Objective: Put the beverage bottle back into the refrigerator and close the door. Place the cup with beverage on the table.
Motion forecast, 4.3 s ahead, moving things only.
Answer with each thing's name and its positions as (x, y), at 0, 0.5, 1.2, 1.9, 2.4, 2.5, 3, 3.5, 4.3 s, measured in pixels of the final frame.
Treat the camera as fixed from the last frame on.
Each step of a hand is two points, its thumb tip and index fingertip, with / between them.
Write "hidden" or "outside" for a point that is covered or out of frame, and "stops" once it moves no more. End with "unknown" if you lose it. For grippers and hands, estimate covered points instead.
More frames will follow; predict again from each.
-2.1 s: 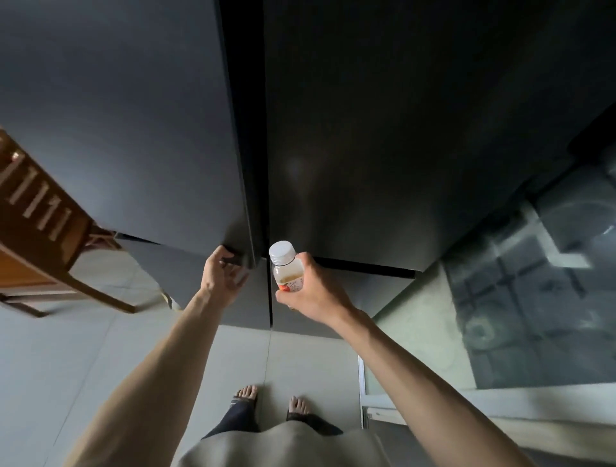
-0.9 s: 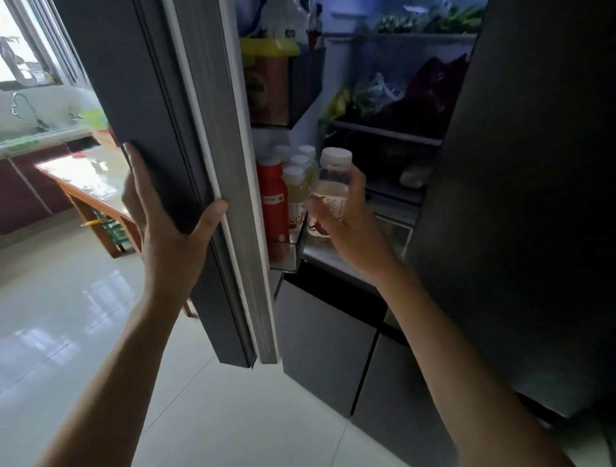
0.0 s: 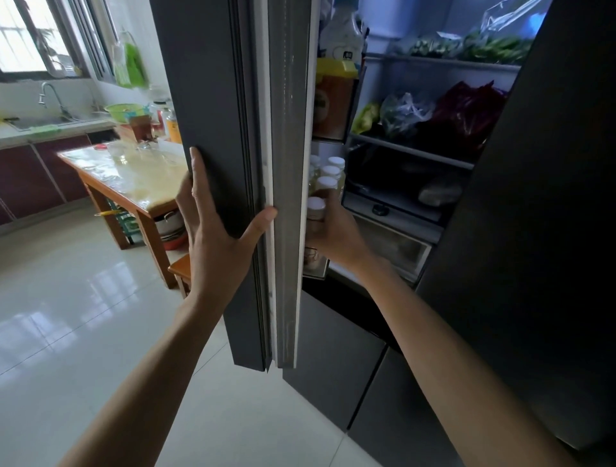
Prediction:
dark gray refrigerator door with control panel: (236, 164) (270, 161) (371, 115) (393, 109) hidden hidden hidden hidden hidden
left hand: (272, 207)/(191, 157) (301, 217)/(223, 163) (449, 198)/(416, 147) (343, 201)/(336, 166) outside outside outside outside outside
right hand: (292, 230)/(309, 197) (369, 193)/(391, 158) (491, 220)/(549, 168) (325, 229)/(345, 187) outside outside outside outside outside

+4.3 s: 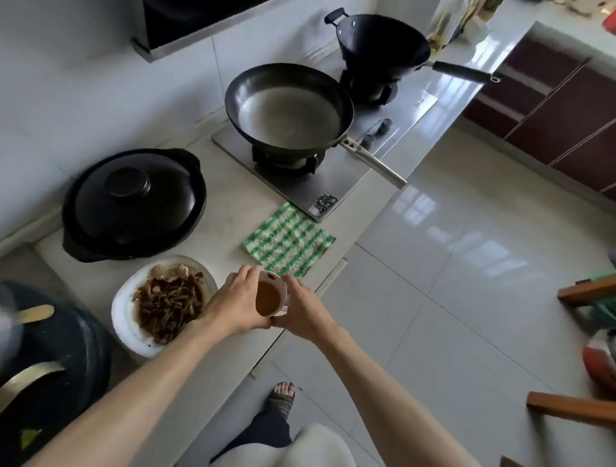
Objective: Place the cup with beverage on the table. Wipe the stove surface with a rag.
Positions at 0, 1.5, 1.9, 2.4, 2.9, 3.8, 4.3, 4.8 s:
white cup with amber beverage: (268, 296) outside outside outside outside outside hidden hidden
left hand: (273, 325)/(263, 269) outside outside outside outside outside outside (556, 320)/(527, 297)
right hand: (268, 323)/(280, 284) outside outside outside outside outside outside (580, 298)/(551, 270)

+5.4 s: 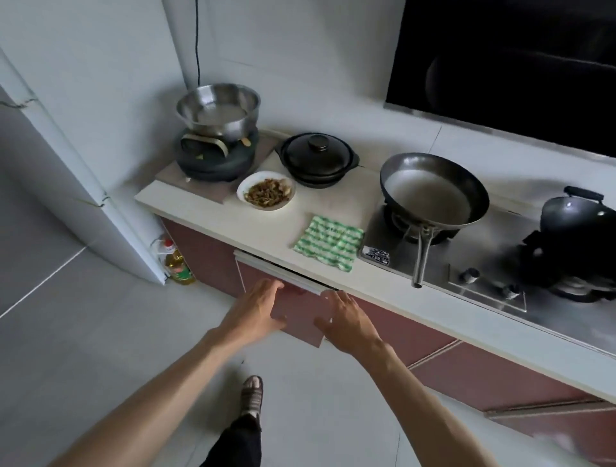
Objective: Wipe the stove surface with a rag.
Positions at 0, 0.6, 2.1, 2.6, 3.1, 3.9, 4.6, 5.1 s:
green and white checked rag: (329, 242) (329, 242) (264, 235) (333, 263) (230, 224) (328, 236) (243, 231) (326, 265)
left hand: (284, 319)/(280, 288) (242, 240)/(239, 222) (208, 216)/(198, 231) (201, 217)/(195, 230) (177, 210)/(173, 224) (179, 211)/(171, 221) (179, 209)/(169, 218) (179, 211)/(172, 224)
right hand: (316, 319)/(324, 295) (289, 251)/(305, 240) (241, 229)/(253, 216) (307, 248)/(321, 239) (203, 221)/(213, 208) (303, 220)/(320, 212) (219, 227)/(228, 216) (301, 254)/(315, 243)

